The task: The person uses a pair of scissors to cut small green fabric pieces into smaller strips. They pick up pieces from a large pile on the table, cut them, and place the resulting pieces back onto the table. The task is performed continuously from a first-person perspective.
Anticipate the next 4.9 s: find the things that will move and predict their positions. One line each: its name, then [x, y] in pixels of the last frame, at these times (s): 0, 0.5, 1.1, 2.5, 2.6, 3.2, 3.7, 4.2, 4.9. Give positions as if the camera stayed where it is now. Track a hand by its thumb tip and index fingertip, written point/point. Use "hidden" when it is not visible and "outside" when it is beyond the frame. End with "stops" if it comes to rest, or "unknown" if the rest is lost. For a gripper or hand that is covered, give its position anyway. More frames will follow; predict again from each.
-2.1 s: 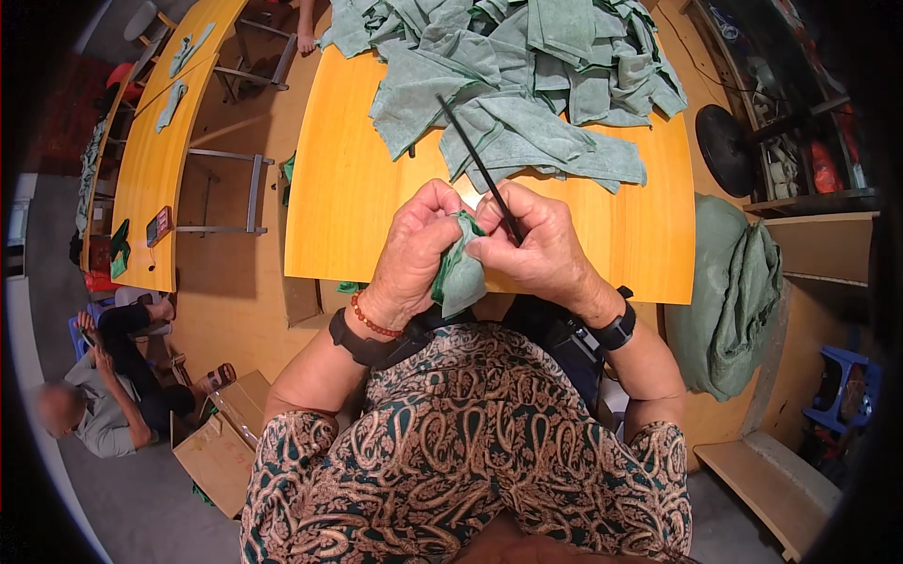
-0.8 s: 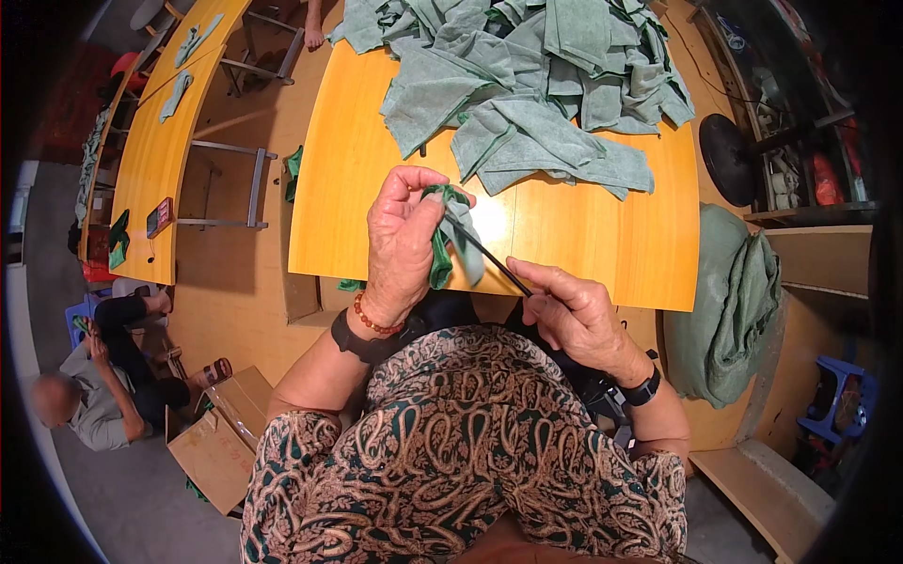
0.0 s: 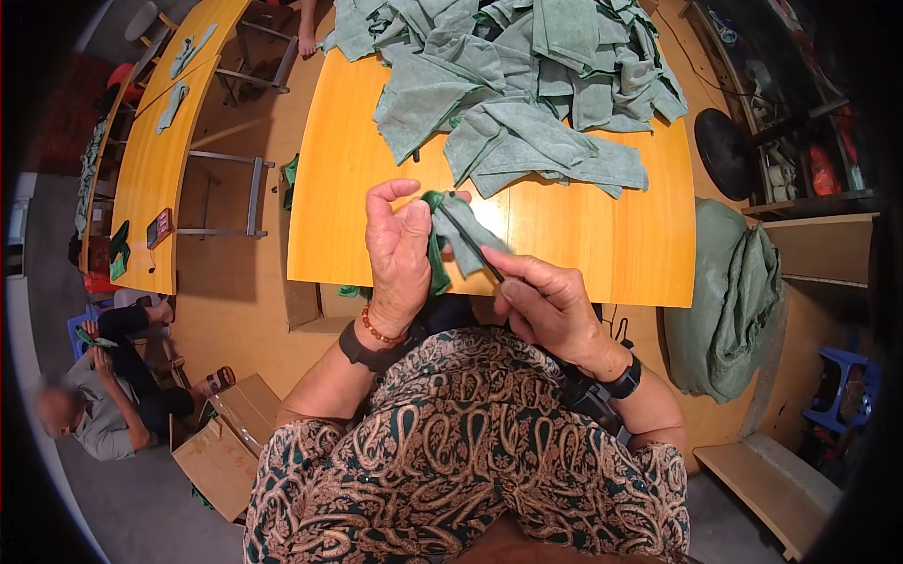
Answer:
thin black rod: [483, 257] [485, 265] [465, 249] [478, 245] [482, 251] [482, 265] [497, 271] [505, 276] [506, 276]
green velvet fabric piece: [454, 237] [442, 223] [438, 218] [433, 215] [432, 215] [439, 229] [456, 234] [462, 250] [458, 247]
left hand: [422, 200]/[426, 196] [420, 192]/[420, 190] [447, 226]/[442, 201] [419, 209]/[432, 190] [421, 202]/[441, 199] [435, 230]/[456, 232] [462, 242]/[464, 232] [460, 248]/[466, 233] [462, 255]/[462, 240]
right hand: [509, 289]/[483, 254] [516, 300]/[493, 268] [487, 271]/[461, 246] [498, 273]/[478, 247] [503, 283]/[484, 257] [501, 290]/[480, 270] [515, 291]/[494, 267] [525, 293]/[501, 277] [529, 293]/[500, 283]

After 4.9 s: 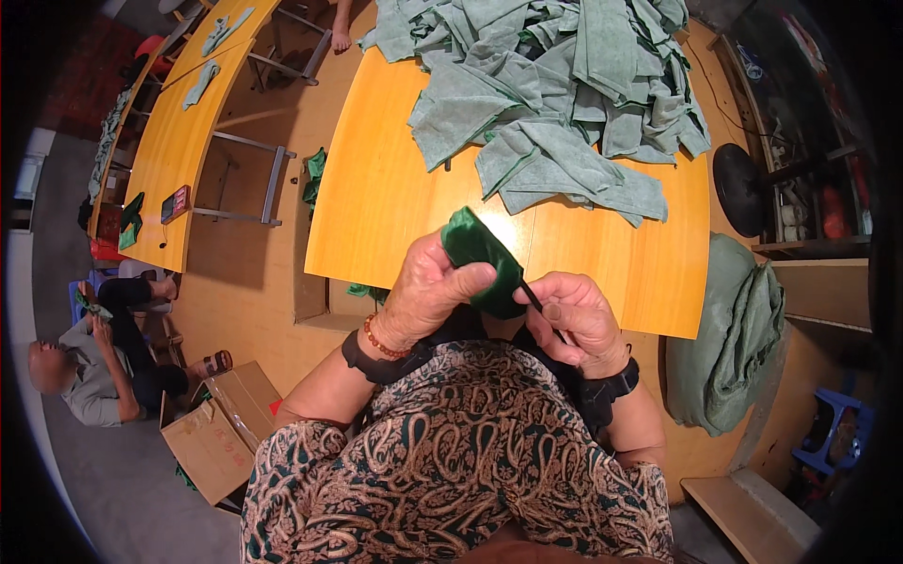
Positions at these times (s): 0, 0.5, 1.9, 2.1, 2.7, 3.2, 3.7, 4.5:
thin black rod: [528, 292] [527, 293] [512, 291] [519, 296] [524, 303] [520, 308] [518, 310] hidden
green velvet fabric piece: [485, 259] [486, 270] [463, 272] [470, 279] [468, 273] [469, 274] [477, 293] [473, 278]
left hand: [490, 268]/[489, 253] [473, 253]/[486, 237] [452, 248]/[452, 246] [470, 259]/[456, 262] [432, 238]/[449, 246] [440, 239]/[449, 243] [473, 277]/[470, 277] [442, 239]/[456, 236]
right hand: [548, 310]/[521, 298] [551, 309]/[525, 300] [550, 310]/[522, 309] [547, 306]/[519, 306] [550, 317]/[521, 313] [540, 322]/[512, 317] [551, 318]/[520, 320] [550, 306]/[516, 308]

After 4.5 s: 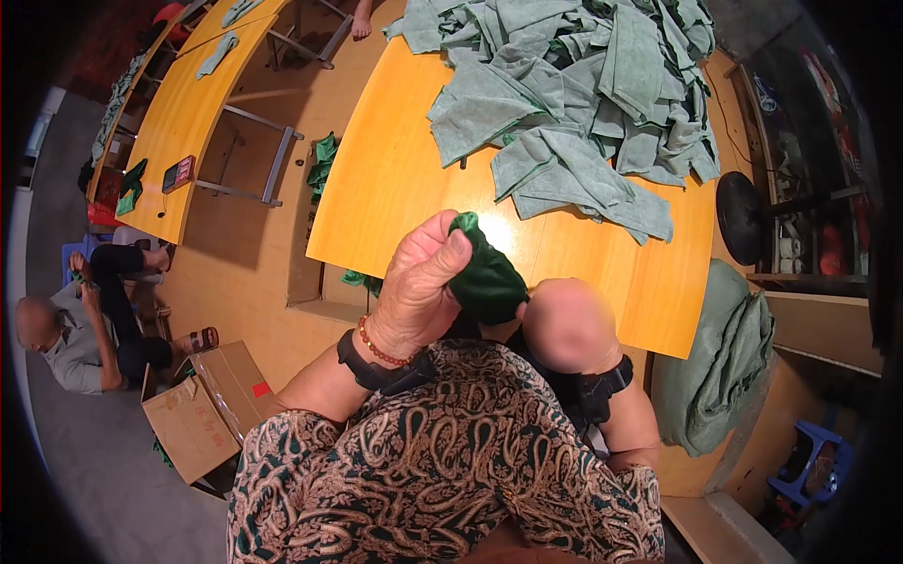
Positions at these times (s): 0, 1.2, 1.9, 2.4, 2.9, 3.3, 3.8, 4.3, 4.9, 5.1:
thin black rod: hidden [515, 303] [520, 298] [522, 299] [523, 305] [503, 292] hidden hidden [562, 205] [557, 214]
green velvet fabric piece: [487, 276] [481, 269] [486, 256] [485, 271] [495, 266] [355, 259] [338, 244] hidden hidden hidden
green velvet fabric piece: [581, 169] [581, 169] [581, 169] [581, 169] [581, 169] [581, 169] [577, 153] [524, 234] [534, 265] [530, 268]
left hand: [462, 235]/[473, 234] [475, 249]/[469, 226] [474, 229]/[472, 230] [492, 241]/[486, 239] [489, 252]/[507, 240] [297, 189]/[331, 192] [311, 221]/[311, 217] [372, 247]/[383, 244] [498, 241]/[509, 250] [500, 244]/[512, 246]
right hand: [555, 312]/[521, 311] [529, 311]/[510, 306] [537, 300]/[513, 301] [543, 306]/[516, 303] [541, 307]/[516, 310] [529, 333]/[516, 323] [595, 154]/[601, 145] [553, 208]/[547, 216] [548, 269]/[547, 255] [542, 269]/[542, 255]

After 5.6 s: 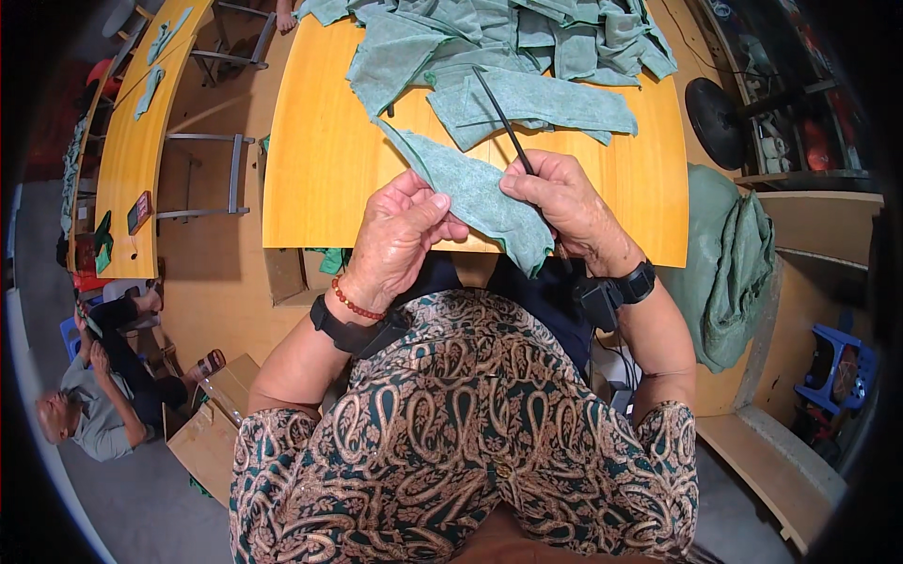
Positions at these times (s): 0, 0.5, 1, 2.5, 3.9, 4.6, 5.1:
thin black rod: [514, 141] [524, 119] [464, 145] [489, 125] [503, 120] [487, 200] [476, 204]
green velvet fabric piece: [473, 193] [470, 179] [443, 159] [461, 208] [457, 200] [420, 189] [417, 200]
left hand: [444, 194]/[455, 180] [444, 185]/[453, 172] [447, 182]/[457, 178] [436, 193]/[462, 170] [430, 179]/[451, 165] [386, 158]/[395, 142] [384, 140]/[424, 150]
right hand: [503, 182]/[507, 190] [517, 170]/[527, 166] [482, 203]/[490, 188] [472, 193]/[474, 196] [479, 191]/[479, 198] [516, 233]/[494, 223] [512, 232]/[489, 215]

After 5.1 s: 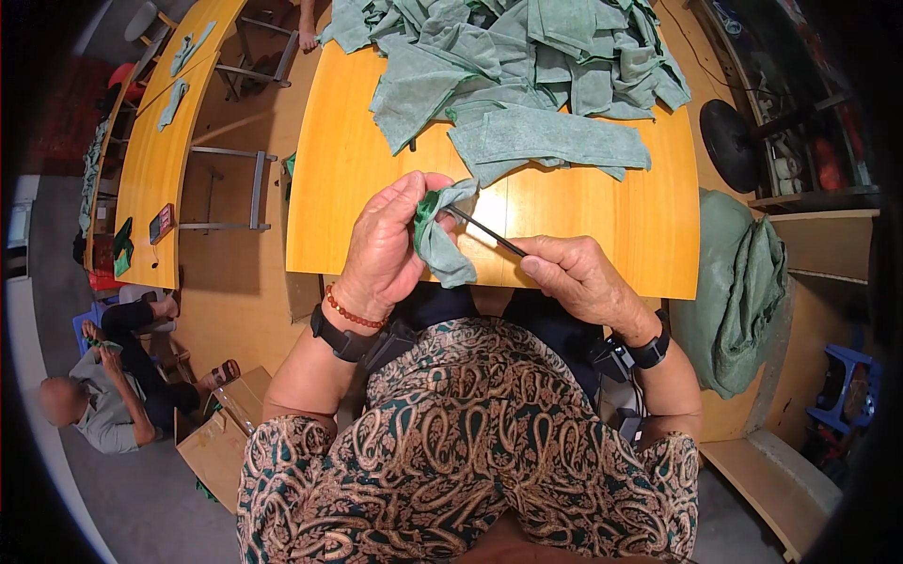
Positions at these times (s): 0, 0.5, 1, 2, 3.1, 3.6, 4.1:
thin black rod: [494, 235] [474, 251] [479, 237] [477, 238] hidden [465, 241] [466, 233]
green velvet fabric piece: [439, 231] [460, 224] [454, 210] [438, 225] [442, 217] [407, 212] [434, 204]
left hand: [409, 172]/[446, 183] [433, 193]/[496, 209] [409, 168]/[443, 166] [430, 183]/[454, 172] [412, 174]/[476, 184] [378, 171]/[419, 164] [439, 201]/[477, 191]
right hand: [526, 263]/[506, 246] [495, 261]/[470, 270] [489, 256]/[481, 260] [506, 260]/[494, 266] [488, 247]/[480, 255] [514, 277]/[492, 263] [480, 251]/[465, 243]

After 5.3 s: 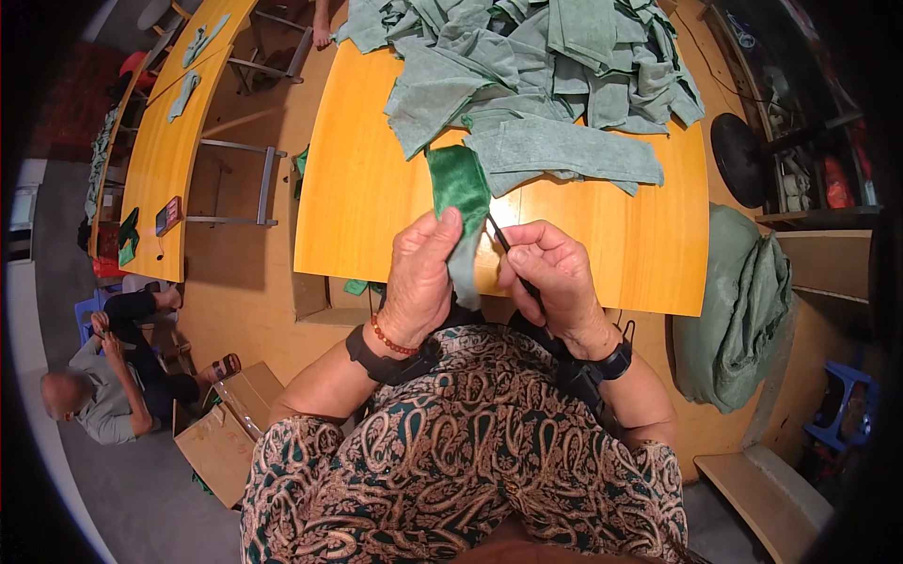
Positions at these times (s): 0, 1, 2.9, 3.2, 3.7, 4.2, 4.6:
thin black rod: [502, 240] [511, 260] hidden [511, 274] [513, 243] [530, 196] [530, 172]
green velvet fabric piece: [461, 209] [470, 221] [476, 240] [465, 228] [438, 198] [456, 212] [502, 232]
left hand: [455, 212]/[481, 214] [445, 190]/[465, 187] [508, 260]/[498, 249] [479, 225]/[482, 234] [422, 184]/[447, 191] [451, 222]/[473, 194] [486, 245]/[484, 221]
right hand: [516, 249]/[502, 240] [527, 264]/[518, 261] [532, 276]/[526, 277] [530, 276]/[525, 278] [537, 279]/[524, 272] [519, 267]/[506, 239] [545, 240]/[534, 217]

